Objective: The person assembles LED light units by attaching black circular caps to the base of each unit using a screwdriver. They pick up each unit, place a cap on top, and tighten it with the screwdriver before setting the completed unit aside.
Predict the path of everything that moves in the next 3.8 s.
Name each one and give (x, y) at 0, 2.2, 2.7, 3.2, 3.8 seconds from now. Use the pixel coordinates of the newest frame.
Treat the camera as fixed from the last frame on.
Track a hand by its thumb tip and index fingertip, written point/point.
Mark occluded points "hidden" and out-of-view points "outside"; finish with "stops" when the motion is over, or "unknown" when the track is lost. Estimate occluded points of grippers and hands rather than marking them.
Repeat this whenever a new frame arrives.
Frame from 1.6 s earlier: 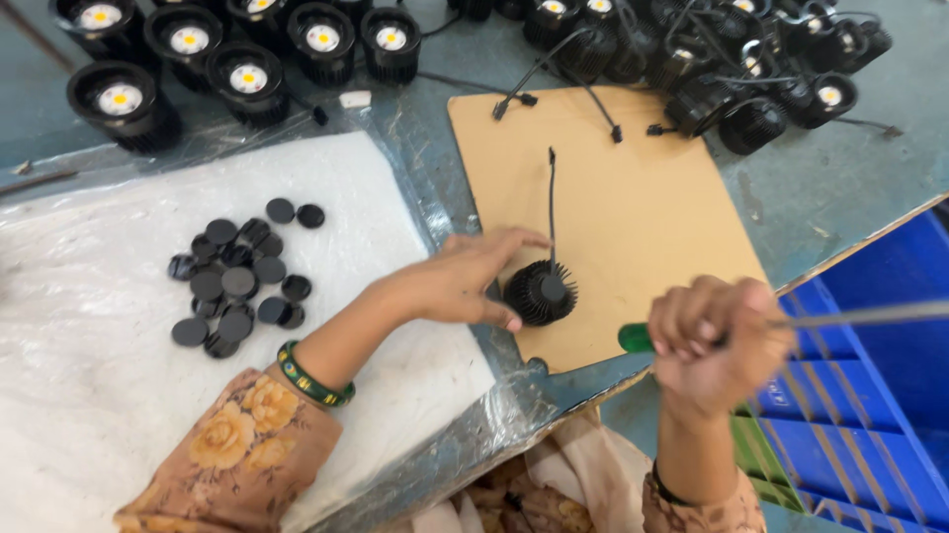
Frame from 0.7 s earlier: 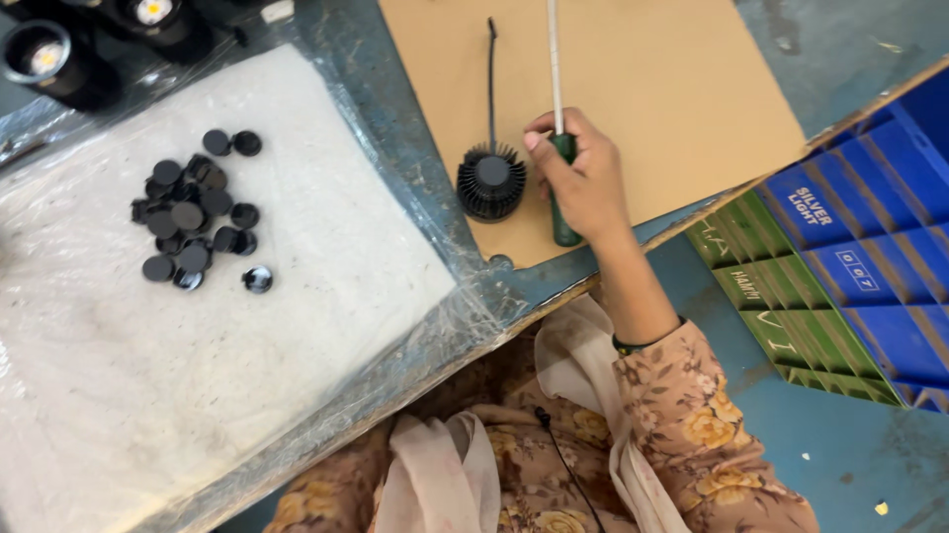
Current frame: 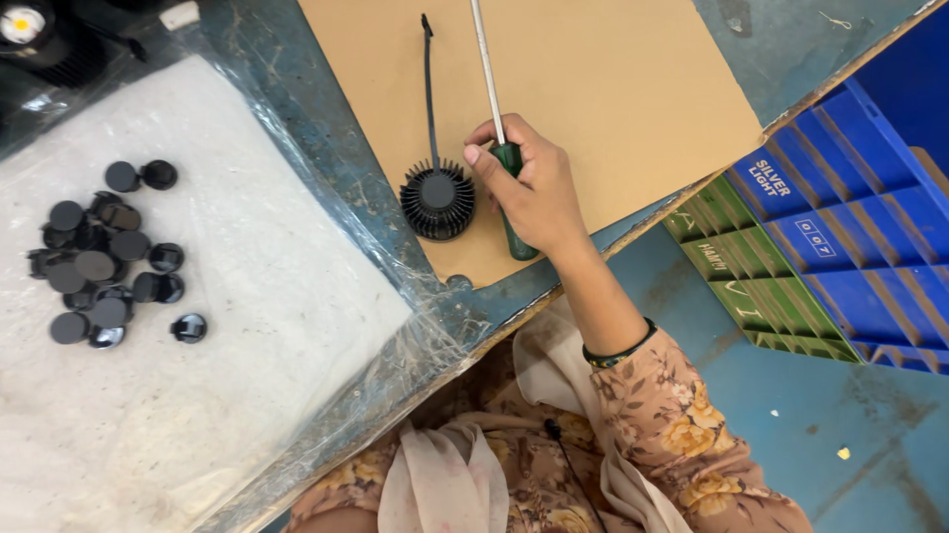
green-handled screwdriver: (498, 130) hidden hidden hidden (545, 102)
black LED light unit with cable: (437, 201) (437, 201) (437, 201) (437, 201) (452, 183)
left hand: (503, 309)/(495, 303) outside outside outside (453, 234)/(434, 133)

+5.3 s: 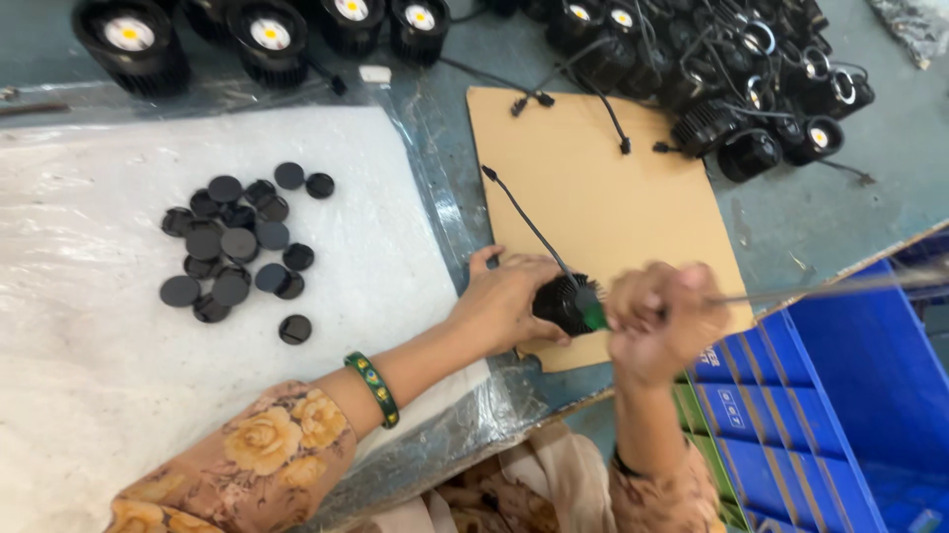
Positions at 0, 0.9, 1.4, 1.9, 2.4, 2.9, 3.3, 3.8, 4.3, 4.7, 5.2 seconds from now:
green-handled screwdriver: (712, 299) (661, 249) (660, 245) (653, 237) (658, 240) (633, 243) (619, 235) (621, 228) (628, 226) (631, 230) (637, 239)
black LED light unit with cable: (564, 303) (569, 304) (553, 259) (298, 61) (196, 41) (199, 61) stops
black LED light unit with cable: (605, 59) (605, 59) (605, 59) (605, 59) (605, 59) (605, 59) (605, 59) (564, 164) (589, 315) (550, 306) (528, 296)
left hand: (566, 347)/(560, 279) (553, 322)/(580, 276) (564, 296)/(550, 223) (329, 115)/(289, 9) (252, 106)/(222, 15) (490, 205)/(499, 174) (568, 54)/(547, 44) (653, 14)/(653, 37) (634, 307)/(648, 247) (578, 287)/(596, 218) (548, 273)/(539, 263)
right hand: (699, 275)/(666, 306) (665, 242)/(649, 263) (665, 234)/(655, 255) (657, 228)/(648, 249) (662, 232)/(654, 252) (634, 234)/(624, 252) (620, 223)/(608, 239) (621, 216)/(609, 232) (627, 216)/(616, 232) (631, 220)/(620, 235) (639, 228)/(628, 245)

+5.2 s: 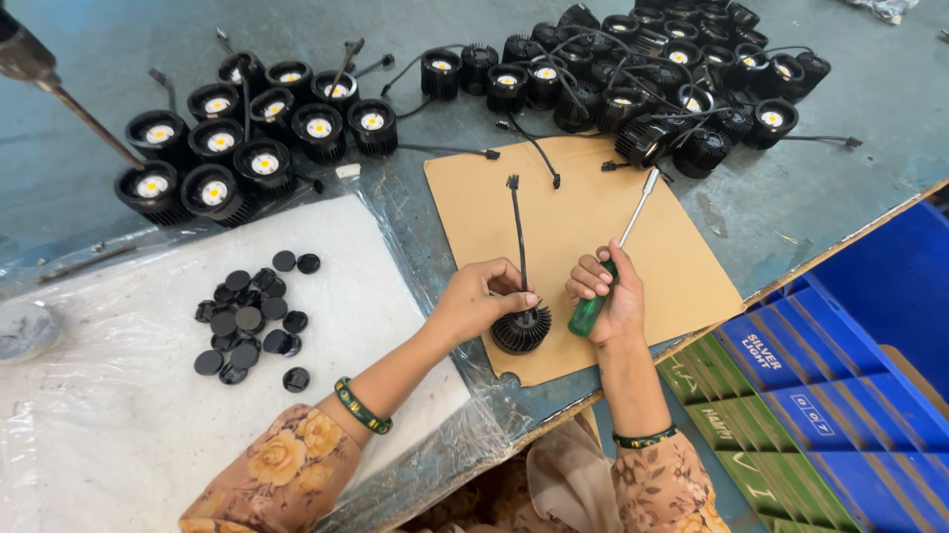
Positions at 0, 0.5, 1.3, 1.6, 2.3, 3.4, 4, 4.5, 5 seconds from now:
green-handled screwdriver: (617, 252) (623, 249) (597, 257) (603, 254) (603, 253) (556, 296) (560, 302) (687, 324) (611, 285)
black LED light unit with cable: (520, 324) (527, 330) (524, 322) (524, 322) (524, 322) (493, 336) (490, 342) (504, 341) (523, 343)
black circular cap: (297, 381) (297, 381) (297, 381) (317, 385) (305, 422) (515, 320) (519, 319) stops
left hand: (534, 299)/(526, 293) (528, 283)/(514, 262) (302, 381)/(293, 355) (321, 382)/(320, 362) (308, 436)/(298, 407) (498, 341)/(507, 311) (494, 349)/(502, 321) (507, 348)/(518, 310) (523, 344)/(519, 297)
right hand: (617, 241)/(609, 258) (621, 244)/(613, 261) (584, 255)/(583, 264) (587, 251)/(588, 262) (586, 249)/(587, 260) (512, 351)/(532, 305) (532, 335)/(538, 313) (686, 316)/(631, 330) (601, 281)/(574, 310)

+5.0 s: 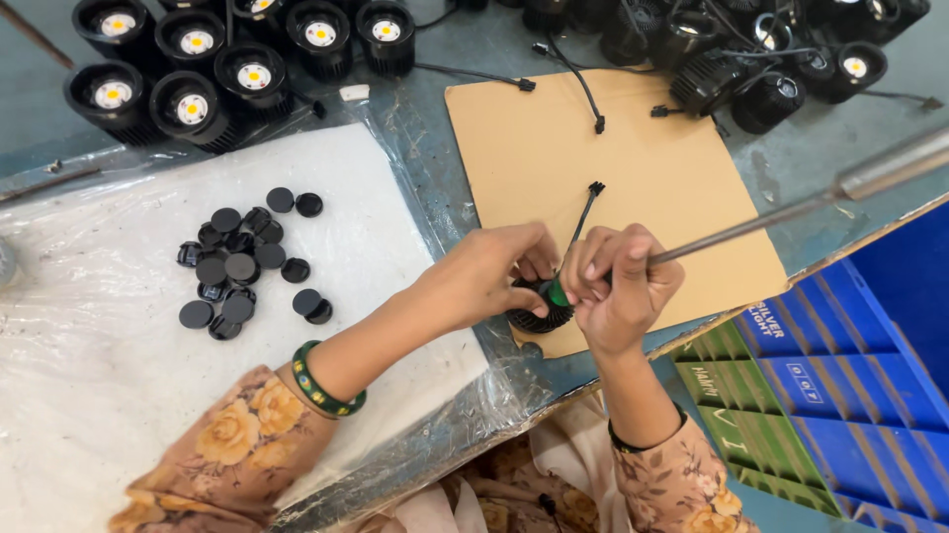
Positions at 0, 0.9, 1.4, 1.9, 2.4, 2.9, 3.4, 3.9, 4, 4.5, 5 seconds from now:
green-handled screwdriver: (660, 258) (802, 318) (864, 328) (664, 258) (690, 272) (668, 281) (660, 225) (693, 222) (690, 218) (656, 218) (636, 224)
black LED light unit with cable: (538, 303) (551, 303) (548, 301) (557, 299) (556, 299) (555, 298) (552, 297) (540, 254) (500, 206) (320, 22) (330, 39)
black circular cap: (542, 295) (562, 297) (560, 294) hidden hidden hidden hidden (574, 238) hidden hidden hidden
left hand: (543, 309)/(544, 257) (553, 311)/(558, 286) (543, 322)/(559, 269) (563, 350)/(559, 271) (566, 346)/(562, 270) (560, 347)/(557, 270) (560, 341)/(557, 264) (557, 290)/(543, 214) (525, 241)/(508, 164) (366, 105)/(361, 45) (437, 36)/outside
right hand: (651, 253)/(610, 280) (780, 307)/(754, 311) (833, 330)/(760, 328) (636, 225)/(619, 265) (636, 251)/(631, 279) (660, 248)/(639, 284) (643, 213)/(624, 245) (688, 202)/(678, 231) (674, 203)/(666, 232) (642, 207)/(634, 236) (622, 216)/(613, 246)

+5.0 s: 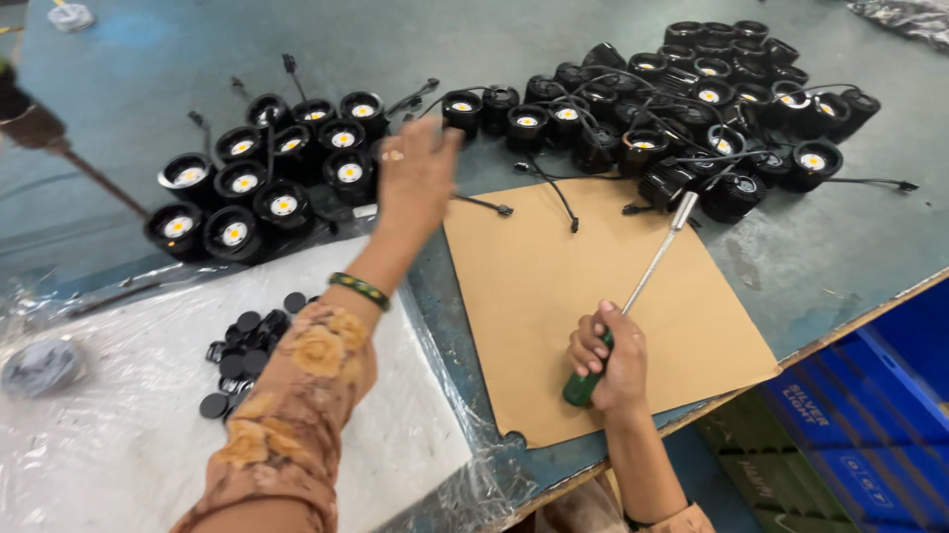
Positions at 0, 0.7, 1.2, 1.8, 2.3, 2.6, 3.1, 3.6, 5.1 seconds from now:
green-handled screwdriver: (624, 311) (603, 305) (618, 305) (618, 305) (619, 305) (616, 304) (612, 305) (602, 314) (602, 310)
black LED light unit with cable: (526, 127) (533, 165) (537, 331) (523, 346) (525, 347) (531, 358) (536, 361) (534, 361) (528, 359)
left hand: (438, 161)/(447, 133) (541, 83)/(537, 91) (558, 244)/(560, 248) (541, 316)/(545, 306) (528, 323)/(537, 315) (546, 313)/(564, 310) (542, 329)/(546, 316) (541, 328)/(548, 313) (425, 320)/(428, 292)
right hand: (610, 303)/(605, 332) (588, 298)/(584, 325) (609, 293)/(599, 317) (604, 293)/(597, 316) (604, 294)/(600, 315) (587, 300)/(595, 305) (577, 309)/(589, 309) (562, 342)/(576, 316) (579, 322)/(581, 311)

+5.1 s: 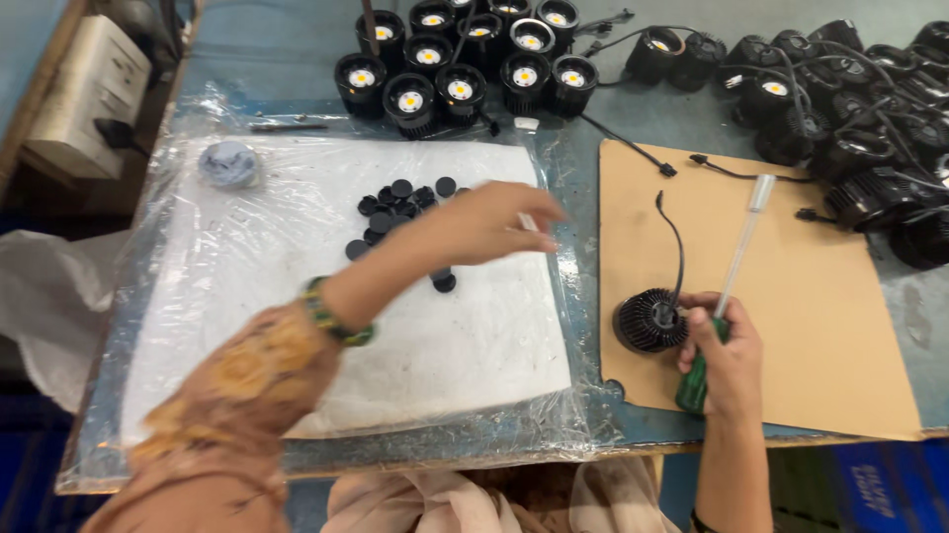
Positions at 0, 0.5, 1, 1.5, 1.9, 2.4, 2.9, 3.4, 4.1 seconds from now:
green-handled screwdriver: (721, 308) (730, 313) (727, 314) (722, 312) (718, 313) (711, 311) (702, 310) (755, 329) (812, 308)
black circular cap: (439, 272) (442, 265) (498, 293) (511, 300) (511, 302) (667, 320) (670, 317) (666, 316) hidden
left hand: (549, 250)/(556, 225) (427, 276)/(454, 264) (478, 304)/(503, 284) (487, 318)/(511, 299) (492, 317)/(505, 294) (632, 327)/(650, 305) (622, 323)/(640, 298) (627, 320)/(639, 304) (649, 333)/(672, 279)
right hand: (691, 311)/(694, 301) (703, 310)/(706, 302) (700, 312)/(702, 302) (694, 312)/(696, 302) (690, 313)/(693, 304) (681, 311)/(686, 302) (672, 309)/(673, 300) (740, 324)/(724, 321) (825, 295)/(754, 314)

